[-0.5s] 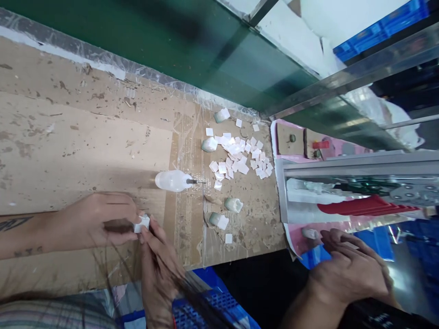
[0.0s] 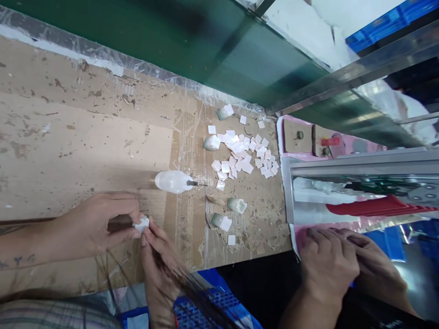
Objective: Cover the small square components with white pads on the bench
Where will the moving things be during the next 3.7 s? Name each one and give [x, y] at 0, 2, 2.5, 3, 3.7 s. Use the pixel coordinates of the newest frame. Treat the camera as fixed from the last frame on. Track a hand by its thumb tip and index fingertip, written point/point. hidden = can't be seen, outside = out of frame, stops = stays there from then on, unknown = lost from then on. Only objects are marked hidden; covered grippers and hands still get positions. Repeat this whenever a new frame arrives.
small white square component: [141, 224] hidden hidden [134, 216] [138, 229]

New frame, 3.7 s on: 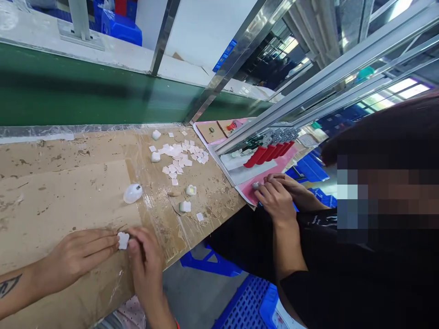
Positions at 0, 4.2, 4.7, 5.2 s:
small white square component: [123, 240] [212, 198] stops
small white square component: [191, 190] [191, 190] [126, 251] [129, 251]
white square pad: hidden [124, 281] [127, 252] [127, 243]
right hand: [133, 238]/[125, 230] [114, 306]/[102, 292] [134, 269]/[124, 261] [134, 268]/[122, 254]

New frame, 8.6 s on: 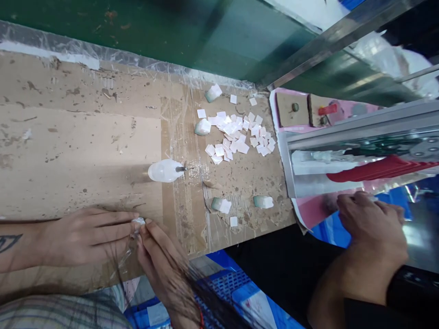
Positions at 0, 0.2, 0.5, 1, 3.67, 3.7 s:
small white square component: [138, 226] [138, 227] [134, 231] [137, 235] hidden hidden
left hand: [107, 237]/[134, 241] [110, 237]/[134, 239] [114, 233]/[134, 236] [140, 225]/[137, 221] unknown

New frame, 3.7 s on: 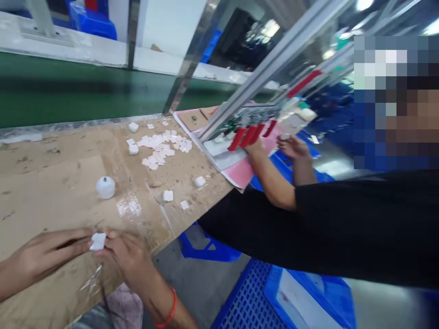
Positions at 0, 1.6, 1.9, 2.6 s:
small white square component: hidden [122, 228] [217, 182] [213, 180]

